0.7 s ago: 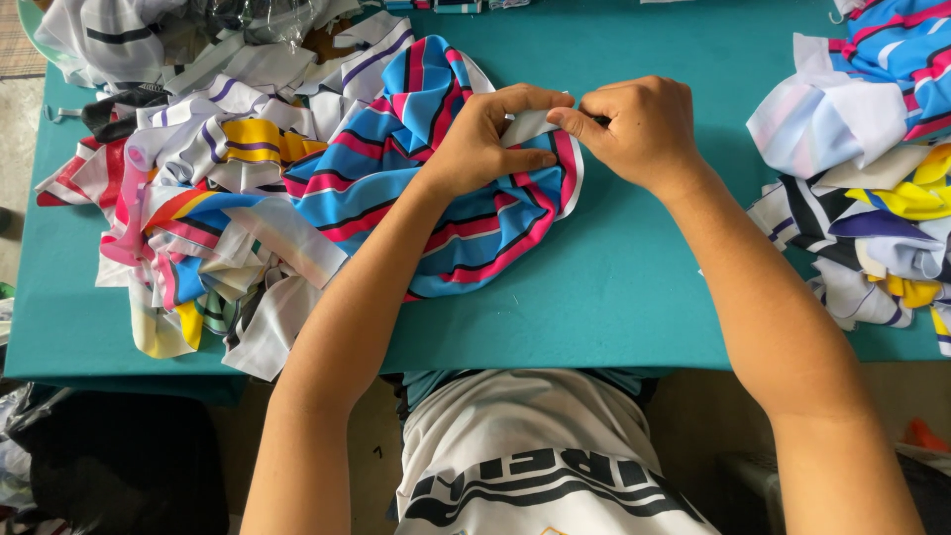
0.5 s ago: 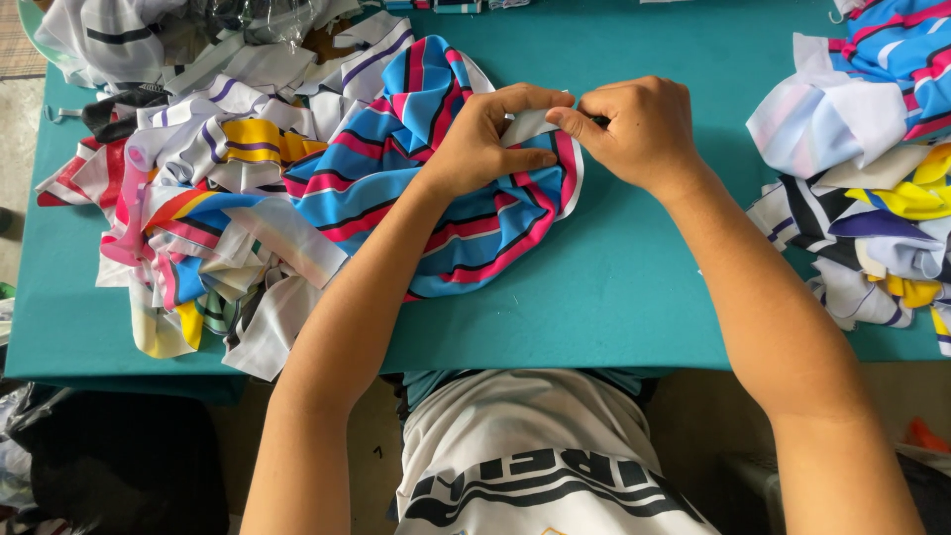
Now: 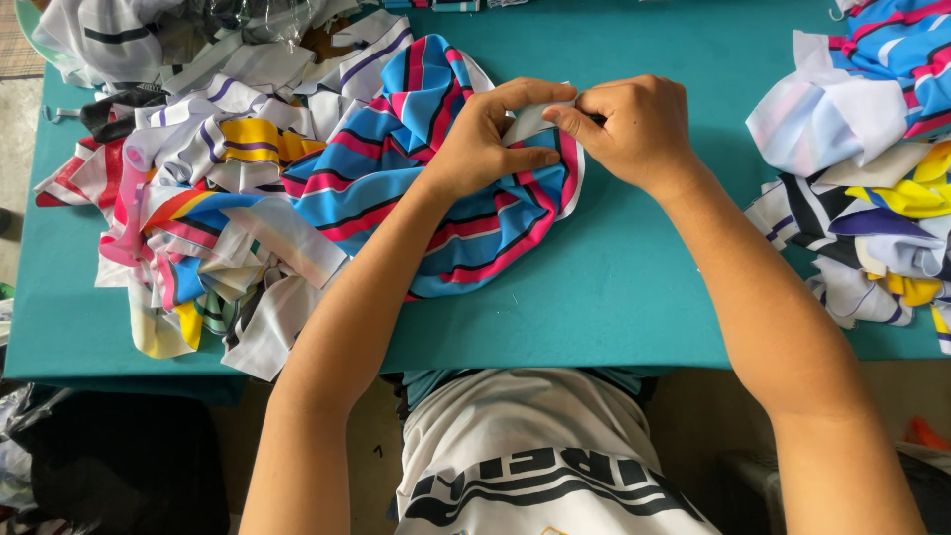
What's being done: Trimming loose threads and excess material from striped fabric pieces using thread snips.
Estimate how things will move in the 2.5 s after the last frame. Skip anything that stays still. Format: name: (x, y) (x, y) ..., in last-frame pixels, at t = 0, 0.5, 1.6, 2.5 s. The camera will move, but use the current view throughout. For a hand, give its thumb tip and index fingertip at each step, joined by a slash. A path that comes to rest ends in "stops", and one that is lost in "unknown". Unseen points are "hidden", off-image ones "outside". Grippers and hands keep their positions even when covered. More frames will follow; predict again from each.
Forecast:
black thread snips: (594, 117) (595, 117) (589, 121) (627, 91)
left hand: (562, 157)/(572, 95) (561, 158)/(572, 91) (564, 163)/(577, 84) (569, 163)/(580, 70)
right hand: (547, 109)/(611, 137) (548, 108)/(606, 135) (542, 114)/(583, 137) (590, 99)/(603, 92)

